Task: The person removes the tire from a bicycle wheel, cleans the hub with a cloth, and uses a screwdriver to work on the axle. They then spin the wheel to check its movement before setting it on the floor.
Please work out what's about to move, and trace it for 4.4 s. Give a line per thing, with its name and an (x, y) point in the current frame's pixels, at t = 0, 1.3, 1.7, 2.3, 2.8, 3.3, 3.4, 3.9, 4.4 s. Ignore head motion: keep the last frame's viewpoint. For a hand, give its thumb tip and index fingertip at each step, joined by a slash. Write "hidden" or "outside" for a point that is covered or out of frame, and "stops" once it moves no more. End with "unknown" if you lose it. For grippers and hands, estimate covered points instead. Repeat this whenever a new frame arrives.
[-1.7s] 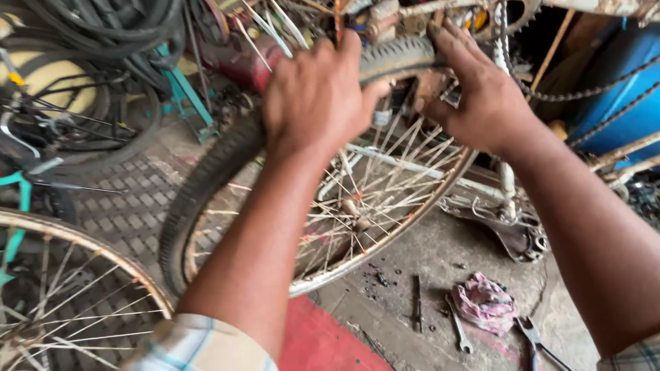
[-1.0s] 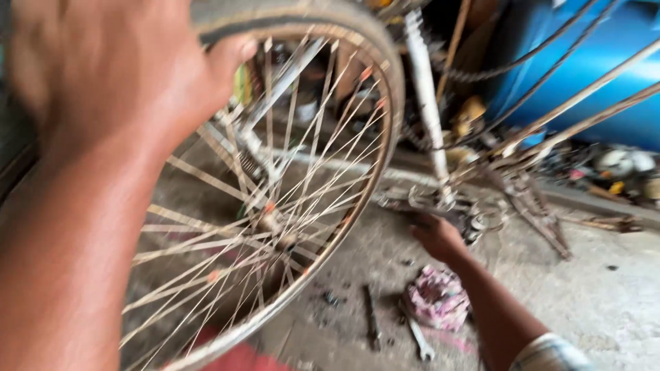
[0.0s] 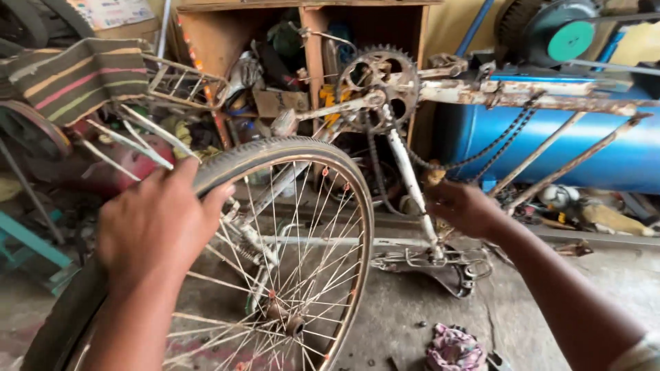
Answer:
spoked bicycle wheel with grey tire: (270, 309) hidden hidden hidden (249, 316) outside outside outside outside
black cloth: hidden hidden hidden (341, 186) (339, 197) (351, 294) (360, 331) (312, 336) (265, 363)
right hand: (428, 208)/(429, 191) (340, 205)/(339, 193) (339, 192)/(335, 180) (339, 196)/(348, 177) (353, 176)/(347, 147) (364, 202)/(364, 208) (351, 233)/(350, 236) (330, 288)/(319, 298) (281, 317)/(274, 319)

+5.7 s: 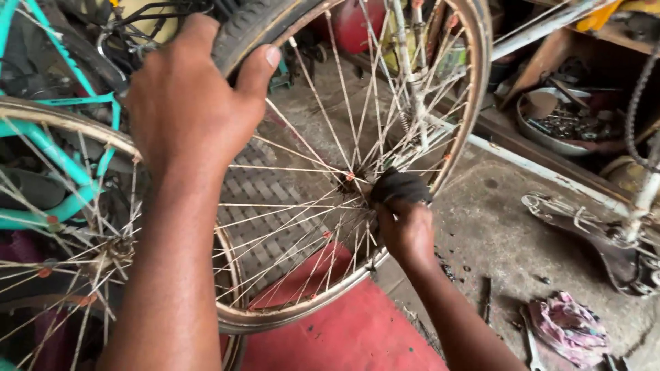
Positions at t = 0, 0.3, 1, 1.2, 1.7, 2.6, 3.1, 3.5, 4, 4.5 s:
spoked bicycle wheel with grey tire: (351, 180) (347, 181) (341, 179) (342, 185) (349, 198) (318, 194) (327, 196) (324, 199) stops
black cloth: (398, 190) (390, 196) (371, 209) (403, 188) (424, 175) (432, 169) (396, 211) (391, 232) (370, 199) (372, 198)
left hand: (270, 53)/(219, 49) (273, 56)/(224, 45) (260, 47)/(209, 47) (258, 58)/(205, 58) (222, 105)/(185, 105) (207, 67)/(161, 71) (224, 55)/(169, 61) (214, 51)/(158, 55) (205, 59)/(150, 72) (216, 62)/(158, 69)
right hand: (381, 204)/(383, 202) (378, 201)/(378, 200) (379, 227)/(372, 215) (423, 188)/(419, 179) (448, 162)/(443, 158) (480, 124)/(467, 120) (425, 173)/(423, 169) (407, 193)/(407, 193) (356, 221)/(356, 215) (357, 216)/(362, 213)

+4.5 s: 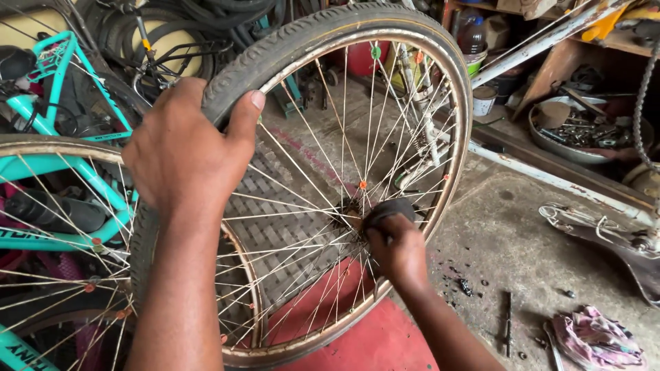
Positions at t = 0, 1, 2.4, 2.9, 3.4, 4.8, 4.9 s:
spoked bicycle wheel with grey tire: (343, 211) (347, 208) (346, 214) (351, 250) (353, 250) (359, 205) (361, 206)
black cloth: (390, 212) (372, 238) (409, 244) (388, 186) (355, 212) (386, 264) (380, 260)
left hand: (255, 98)/(208, 105) (254, 98)/(207, 108) (257, 109)/(211, 92) (375, 208)/(331, 155) (333, 158)/(314, 159) (247, 105)/(221, 87) (249, 105)/(221, 84)
right hand: (376, 230)/(380, 227) (381, 226)/(380, 222) (414, 227)/(416, 225) (416, 153)/(403, 129) (386, 174)/(410, 141) (392, 254)/(389, 269) (372, 270)/(381, 284)

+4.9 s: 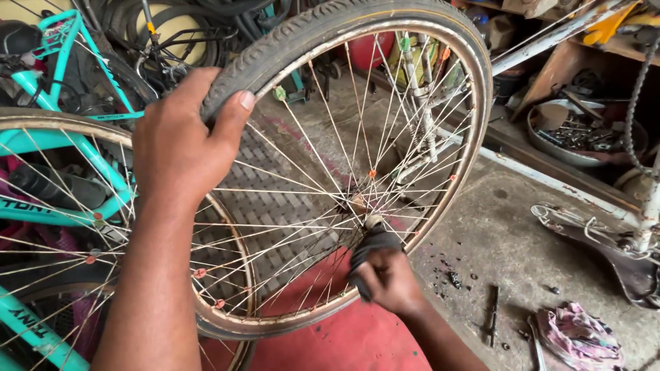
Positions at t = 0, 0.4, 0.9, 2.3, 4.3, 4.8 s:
black cloth: (371, 254) (370, 249) (368, 264) (379, 269) (369, 258) (369, 258)
right hand: (364, 263)/(372, 276) (372, 231)/(383, 228) (376, 236)/(379, 228) (382, 235)/(384, 226) outside outside

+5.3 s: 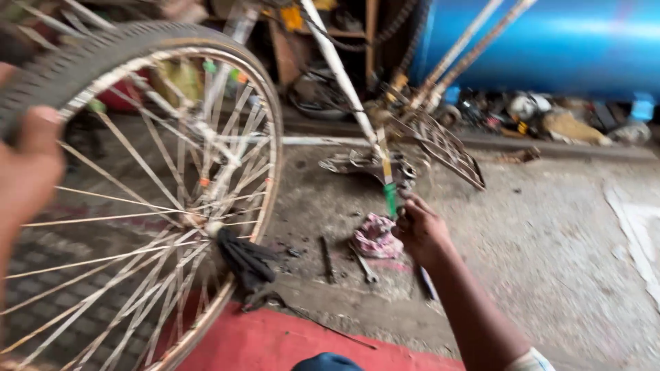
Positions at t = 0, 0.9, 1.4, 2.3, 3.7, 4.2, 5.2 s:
spoked bicycle wheel with grey tire: hidden (82, 231) (128, 221) (90, 221) (154, 160) (140, 158) (85, 242)
black cloth: (247, 266) (247, 266) (247, 266) (247, 266) (259, 200) (248, 209) (169, 258)
green-handled screwdriver: (388, 180) (243, 246) (268, 237) (239, 195) (213, 268) hidden hidden
right hand: (412, 203)/(403, 199) (286, 217)/(282, 209) (278, 256)/(270, 253) (239, 213)/(216, 211) (196, 214)/(191, 223) (202, 219)/(198, 233) (171, 268)/(184, 275)

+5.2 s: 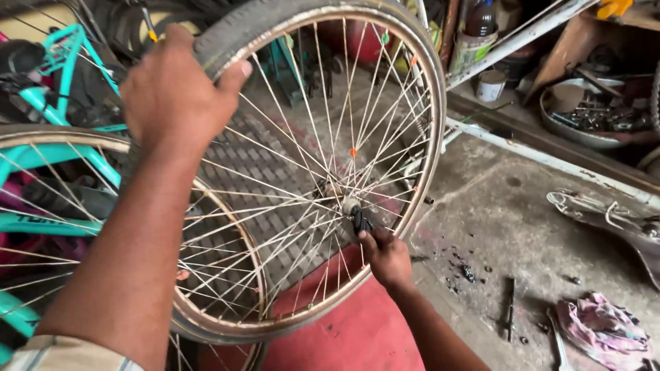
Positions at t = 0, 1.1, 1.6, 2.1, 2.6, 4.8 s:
spoked bicycle wheel with grey tire: (328, 188) hidden (350, 187) (351, 186) (356, 185) hidden
black cloth: (363, 224) (417, 288) (438, 281) stops
green-handled screwdriver: hidden (458, 345) (372, 267) (355, 260) (397, 226) (475, 312)
right hand: (362, 235)/(367, 244) (451, 300)/(450, 296) (377, 240)/(368, 237) (367, 236)/(361, 231) (398, 232)/(399, 221) (484, 324)/(477, 312)

